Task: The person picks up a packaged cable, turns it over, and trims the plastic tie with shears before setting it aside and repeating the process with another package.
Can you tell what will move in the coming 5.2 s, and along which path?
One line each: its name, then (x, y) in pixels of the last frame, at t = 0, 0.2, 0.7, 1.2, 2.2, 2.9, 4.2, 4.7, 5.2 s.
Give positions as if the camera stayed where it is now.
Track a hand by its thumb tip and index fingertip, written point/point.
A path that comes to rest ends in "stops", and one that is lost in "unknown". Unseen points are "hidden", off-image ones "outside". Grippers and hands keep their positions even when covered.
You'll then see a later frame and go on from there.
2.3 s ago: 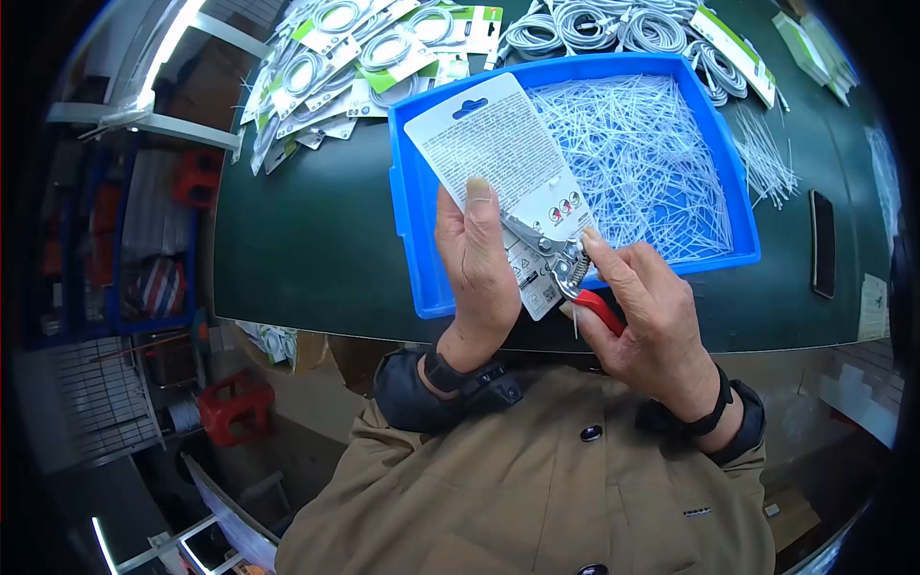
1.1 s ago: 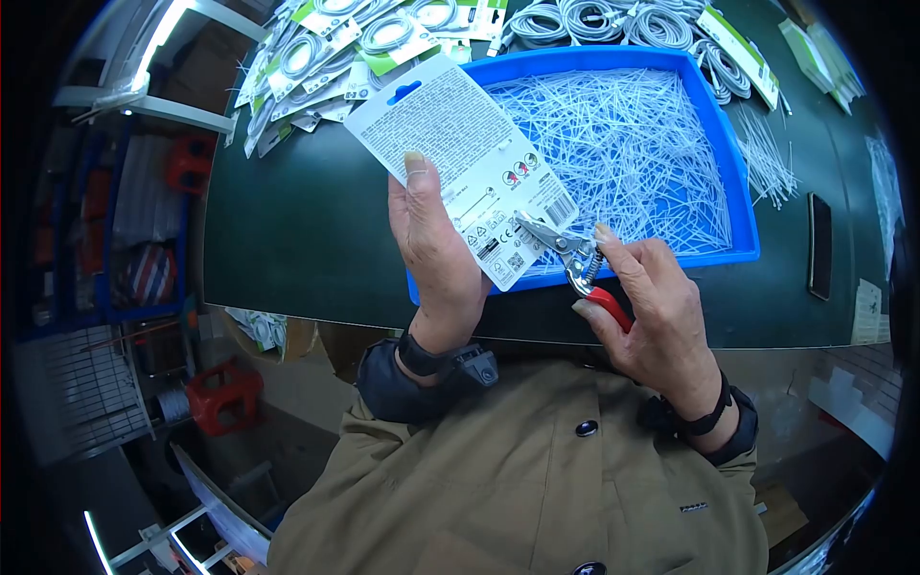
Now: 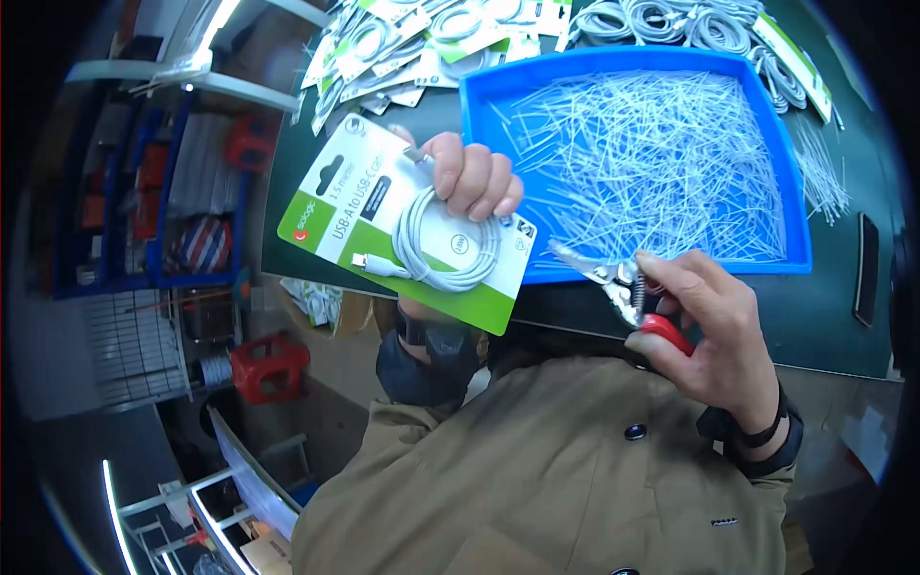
red-handled metal shears: (624, 289) (589, 304) (584, 286) (620, 269) (641, 305) (695, 167) (695, 159) (656, 202) (648, 204)
white cable on green-white card: (408, 227) (404, 237) (418, 238) (458, 243) (495, 258) hidden hidden hidden hidden
white cable on green-white card: hidden hidden hidden hidden hidden (446, 18) (405, 12) (494, 167) (575, 224)
left hand: (396, 133)/(438, 195) (393, 139)/(431, 211) (423, 144)/(444, 211) (452, 147)/(480, 203) (498, 161)/(510, 223) (258, 323)/(285, 315) (418, 32)/(406, 19) (446, 129)/(480, 103) (544, 189)/(571, 163)
right hand: (640, 339)/(642, 254) (619, 353)/(608, 272) (619, 329)/(603, 254) (615, 298)/(622, 244) (597, 300)/(602, 279) (666, 192)/(671, 154) (691, 199)/(686, 141) (658, 253)/(661, 165) (659, 254)/(664, 170)

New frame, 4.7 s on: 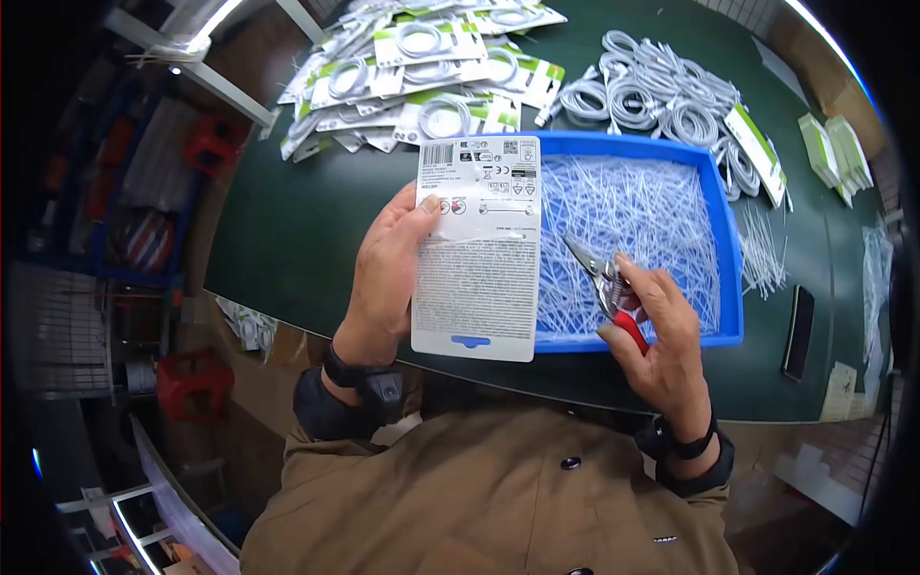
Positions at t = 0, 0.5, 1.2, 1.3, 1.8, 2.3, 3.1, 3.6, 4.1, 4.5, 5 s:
red-handled metal shears: (608, 287) (601, 288) (622, 326) (625, 337) (618, 344) (619, 351) (594, 352) (594, 351) (654, 335) (550, 359) (535, 351)
white cable on green-white card: (477, 247) (537, 304) (572, 331) (565, 321) (561, 312) (568, 314) (574, 305) (585, 299) (458, 296) (456, 325) (460, 325)
left hand: (434, 199)/(467, 176) (513, 269)/(538, 245) (557, 286)/(578, 274) (544, 270)/(565, 255) (535, 269)/(553, 239) (541, 270)/(557, 238) (554, 268)/(564, 232) (559, 268)/(569, 226) (435, 206)/(473, 243) (471, 218)/(506, 283) (483, 236)/(518, 278)
right hand: (604, 330)/(619, 257) (603, 331)/(620, 261) (618, 359)/(640, 305) (622, 371)/(644, 314) (618, 381)/(642, 320) (613, 382)/(640, 325) (594, 389)/(618, 325) (589, 388)/(618, 329) (639, 378)/(675, 307) (574, 407)/(580, 332) (563, 398)/(561, 322)

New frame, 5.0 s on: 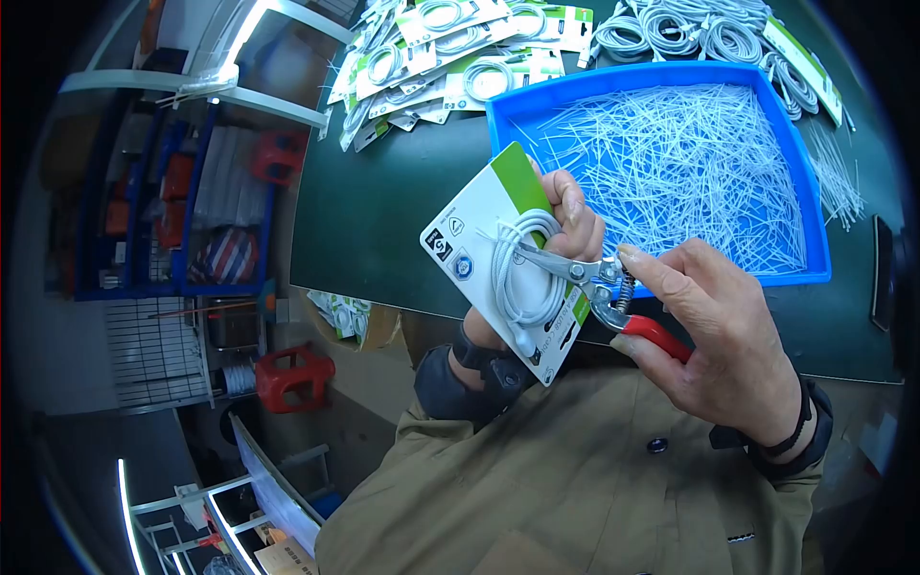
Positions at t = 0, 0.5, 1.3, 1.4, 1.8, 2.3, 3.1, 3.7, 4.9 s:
red-handled metal shears: (604, 290) (681, 252) (816, 122) (799, 125) (739, 149) (736, 154) (711, 162) (680, 213) (702, 248)
white cable on green-white card: (513, 264) (553, 264) (570, 298) (532, 301) (380, 327) hidden hidden hidden hidden
white cable on green-white card: (384, 65) (384, 65) (384, 65) (384, 65) (384, 65) (384, 65) (406, 61) (537, 185) (608, 194)
left hand: (529, 173)/(574, 212) (565, 186)/(632, 187) (600, 217)/(666, 244) (544, 224)/(627, 234) (340, 287)/(376, 293) (388, 205)/(379, 190) (463, 74)/(453, 51) (499, 164)/(513, 138) (608, 193)/(604, 147)
right hand: (642, 344)/(624, 252) (680, 288)/(681, 212) (747, 145)/(753, 124) (735, 151)/(740, 128) (710, 163)/(718, 147) (705, 171)/(707, 134) (695, 187)/(693, 140) (678, 263)/(685, 165) (701, 296)/(725, 218)

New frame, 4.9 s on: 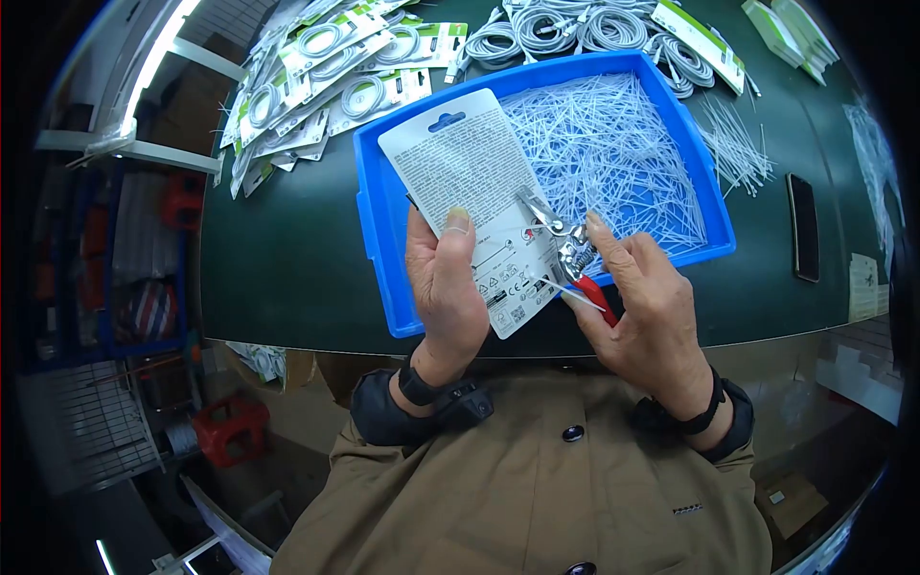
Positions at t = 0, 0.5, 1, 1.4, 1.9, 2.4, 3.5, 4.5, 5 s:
red-handled metal shears: (571, 250) (576, 269) (559, 276) (559, 274) (597, 269) (564, 279) (606, 272) (471, 320) (504, 316)
white cable on green-white card: (474, 210) (496, 210) (501, 205) (509, 209) (461, 193) (459, 193) (415, 161) (320, 293) (342, 285)
left hand: (454, 217)/(451, 169) (467, 195)/(481, 167) (472, 199)/(491, 169) (481, 195)/(496, 165) (409, 175)/(435, 153) (410, 183)/(428, 157) (373, 187)/(391, 165) (320, 193)/(332, 268) (355, 194)/(368, 263)
right hand: (579, 297)/(591, 216) (585, 313)/(594, 232) (569, 328)/(574, 242) (574, 317)/(574, 238) (602, 315)/(611, 236) (580, 324)/(578, 247) (601, 319)/(613, 235) (516, 353)/(476, 286) (552, 336)/(508, 284)

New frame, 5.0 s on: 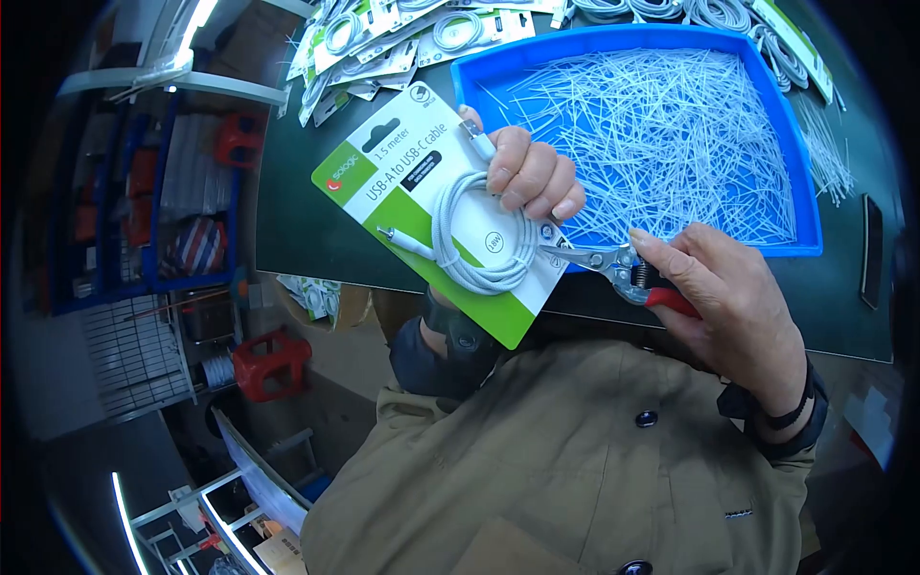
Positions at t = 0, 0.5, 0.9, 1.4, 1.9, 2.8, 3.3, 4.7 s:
red-handled metal shears: (624, 272) (634, 255) (695, 234) (742, 143) (773, 166) (696, 185) (658, 208) (670, 251)
white cable on green-white card: (446, 213) (515, 236) (443, 230) hidden hidden hidden hidden hidden
white cable on green-white card: (342, 34) (342, 34) (342, 34) (342, 34) (337, 34) (418, 112) (545, 147) (621, 167)
left hand: (473, 114)/(489, 188) (534, 141)/(557, 207) (436, 131)/(469, 204) (254, 295)/(283, 288) (356, 76)/(342, 33) (355, 98)/(384, 82) (495, 121)/(522, 104) (601, 130)/(620, 118)
right hand: (664, 302)/(640, 237) (614, 279)/(637, 228) (666, 245)/(685, 210) (713, 165)/(727, 126) (744, 178)/(750, 153) (688, 232)/(698, 141) (661, 254)/(678, 169) (674, 298)/(696, 217)

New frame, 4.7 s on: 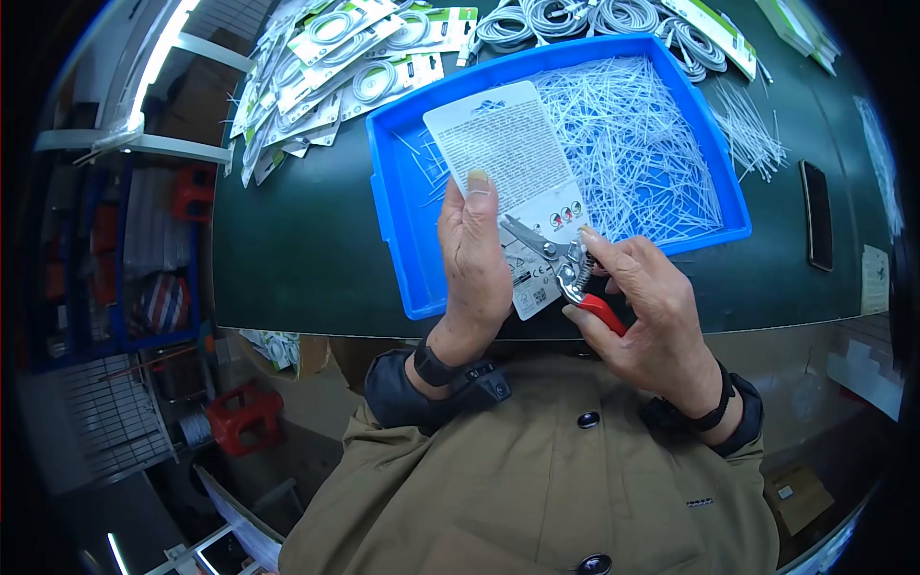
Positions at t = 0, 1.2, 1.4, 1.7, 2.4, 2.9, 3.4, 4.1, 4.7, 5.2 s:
red-handled metal shears: (568, 267) (579, 264) (576, 261) (573, 260) (622, 234) (504, 300) (493, 306) (502, 311) (547, 257) (555, 280)
white cable on green-white card: (512, 197) (468, 179) (463, 180) (463, 183) (420, 140) (282, 275) (289, 269) (293, 280) (333, 263) (374, 257)
left hand: (475, 171)/(503, 152) (409, 157)/(445, 135) (408, 159)/(442, 137) (404, 157)/(442, 142) (416, 151)/(420, 122) (297, 166)/(343, 230) (304, 162)/(355, 238) (297, 189)/(375, 237) (328, 156)/(385, 210) (381, 166)/(427, 199)
right hand: (582, 311)/(586, 231) (593, 302)/(592, 230) (593, 298)/(591, 227) (594, 294)/(591, 225) (616, 270)/(629, 196) (544, 335)/(503, 265) (545, 340)/(490, 271) (548, 342)/(500, 278) (513, 297)/(526, 245) (490, 283)/(509, 247)

